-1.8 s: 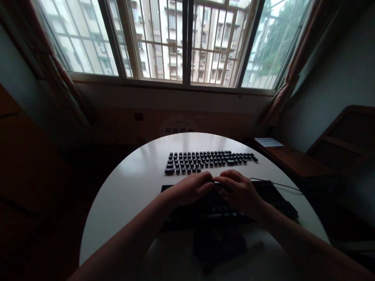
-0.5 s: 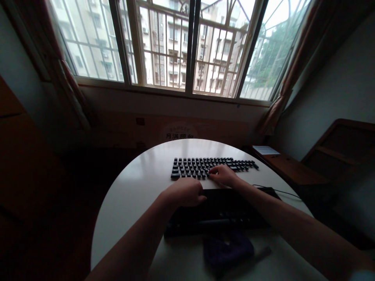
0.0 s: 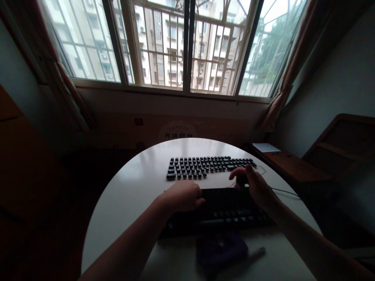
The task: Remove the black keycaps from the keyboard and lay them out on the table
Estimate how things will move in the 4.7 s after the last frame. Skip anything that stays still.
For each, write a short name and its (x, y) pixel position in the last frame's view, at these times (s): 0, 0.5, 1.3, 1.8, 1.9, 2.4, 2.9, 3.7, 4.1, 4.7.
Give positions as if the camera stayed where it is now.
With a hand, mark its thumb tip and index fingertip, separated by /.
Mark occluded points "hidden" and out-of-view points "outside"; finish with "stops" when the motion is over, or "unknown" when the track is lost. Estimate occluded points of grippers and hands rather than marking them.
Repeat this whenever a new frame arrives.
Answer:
wire keycap puller: (241, 180) (231, 198) (231, 202) (229, 200) (229, 200) (226, 211) (234, 193) (242, 198) (237, 200) (233, 186)
small black keycap: hidden hidden hidden hidden hidden hidden (219, 201) (219, 189) (221, 192) (218, 182)
left hand: (203, 202)/(195, 203) (208, 213)/(200, 212) (209, 198)/(210, 192) (212, 201)/(211, 192) (212, 201)/(211, 192) (212, 201)/(211, 192) (213, 200)/(211, 192) (213, 189)/(210, 188) (225, 201)/(218, 199) (208, 192)/(201, 196)
right hand: (245, 166)/(229, 179) (226, 198)/(223, 198) (232, 193)/(229, 205) (224, 198)/(224, 206) (224, 199)/(224, 207) (218, 216)/(223, 217) (236, 187)/(230, 197) (239, 191)/(235, 204) (231, 199)/(220, 192) (219, 184)/(216, 181)

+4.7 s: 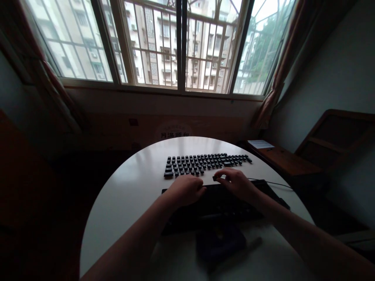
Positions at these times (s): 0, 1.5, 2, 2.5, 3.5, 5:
wire keycap puller: (230, 181) (250, 177) (235, 192) (233, 198) (234, 200) (237, 200)
small black keycap: (215, 178) (207, 171) stops
small black keycap: hidden hidden hidden hidden (223, 209) (224, 194)
left hand: (206, 189)/(199, 193) (204, 199)/(197, 202) (210, 201)/(220, 183) (213, 201)/(219, 188) (214, 202)/(218, 186) (225, 195)/(224, 198)
right hand: (217, 180)/(213, 178) (246, 162)/(232, 175) (230, 192)/(227, 194) (227, 192)/(227, 196) (228, 193)/(227, 200) (228, 199)/(222, 195)

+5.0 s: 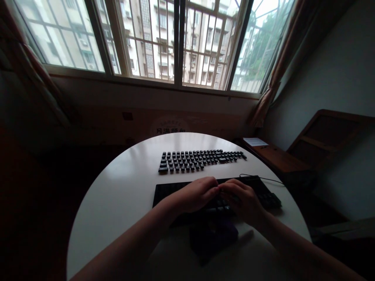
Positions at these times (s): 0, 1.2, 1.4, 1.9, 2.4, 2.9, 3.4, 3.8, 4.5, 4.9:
wire keycap puller: (231, 196) hidden hidden (233, 186) (231, 188) (229, 192) (231, 192) (238, 187) (246, 192) (236, 204)
small black keycap: (219, 190) (206, 167) stops
small black keycap: hidden hidden hidden hidden hidden hidden (220, 205) (219, 190) (230, 181) (223, 198)
left hand: (219, 191)/(218, 194) (208, 200)/(203, 200) (208, 200)/(203, 200) (208, 200)/(203, 200) (208, 201)/(203, 200) (208, 201)/(202, 200) (208, 201)/(203, 200) (214, 196)/(208, 196) (216, 191)/(213, 192) (224, 201)/(218, 202)
right hand: (222, 195)/(217, 190) (208, 168)/(205, 166) (210, 161)/(209, 162) (231, 184)/(229, 187) (229, 181)/(228, 189) (224, 190)/(225, 196) (227, 190)/(227, 196) (232, 188)/(231, 192) (241, 188)/(232, 187) (228, 202)/(221, 195)

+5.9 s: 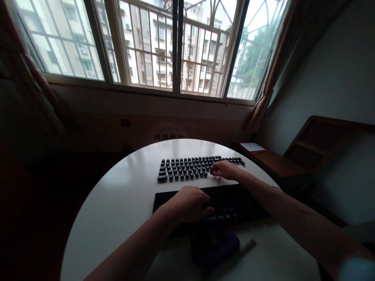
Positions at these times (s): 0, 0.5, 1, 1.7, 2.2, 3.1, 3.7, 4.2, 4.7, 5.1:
wire keycap puller: (242, 187) (248, 184) (254, 182) (241, 196) (236, 199) (246, 196) (247, 198) (241, 210) (238, 184) hidden
small black keycap: hidden hidden hidden hidden hidden (231, 203) (236, 185) (230, 201) (226, 180) (216, 170)
left hand: (212, 212)/(203, 212) (211, 215)/(202, 216) (213, 213)/(207, 211) (225, 217)/(221, 192) (225, 217)/(220, 192) (224, 214)/(221, 193) (219, 194)/(220, 195) (228, 205)/(230, 205) (220, 192)/(221, 192) (214, 199)/(207, 205)
right hand: (214, 174)/(212, 173) (213, 174)/(211, 173) (262, 165)/(243, 175) (237, 191)/(237, 197) (232, 192)/(232, 196) (243, 193)/(242, 199) (248, 200)/(242, 206) (236, 208)/(229, 202) (227, 182)/(223, 178) (217, 172)/(215, 170)

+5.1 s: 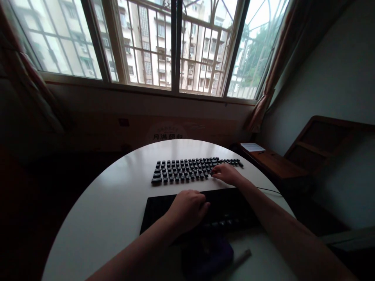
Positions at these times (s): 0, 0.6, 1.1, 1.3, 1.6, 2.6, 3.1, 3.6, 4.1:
wire keycap puller: hidden hidden hidden hidden (250, 174) (240, 203) (238, 208) (246, 204) (249, 217)
left hand: (208, 206)/(201, 212) (207, 207)/(201, 213) (207, 208)/(201, 214) (207, 208)/(200, 213) (211, 213)/(211, 210) unknown
right hand: (213, 175)/(211, 173) (212, 176)/(209, 173) (213, 175)/(211, 171) (216, 163)/(214, 163) (257, 158)/(237, 170) (235, 194)/(236, 203) (233, 200)/(234, 212) (241, 197)/(240, 207) (241, 210)/(241, 221)

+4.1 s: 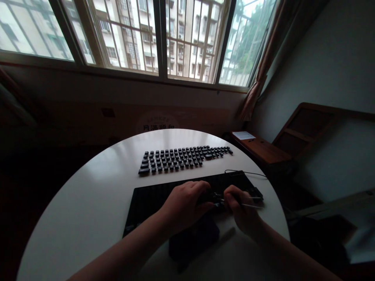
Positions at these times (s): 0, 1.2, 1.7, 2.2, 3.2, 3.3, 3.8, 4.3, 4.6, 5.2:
wire keycap puller: (233, 201) (219, 184) hidden hidden (247, 175) (242, 176) (248, 184) (232, 145) hidden hidden
wide black keycap: (211, 196) (204, 183) (209, 160) stops
left hand: (209, 203)/(210, 191) (201, 188)/(200, 185) (198, 196)/(194, 200) (198, 198)/(194, 202) (198, 197)/(194, 196) (202, 198)/(201, 196) (234, 221)/(240, 200) stops
right hand: (226, 194)/(226, 205) (211, 186)/(205, 181) (211, 163)/(209, 161) (210, 164)/(207, 162) (246, 173)/(239, 173) (242, 175)/(236, 171) (251, 178)/(244, 183) (229, 139)/(224, 144) (215, 143)/(215, 148) (208, 161)/(205, 161)

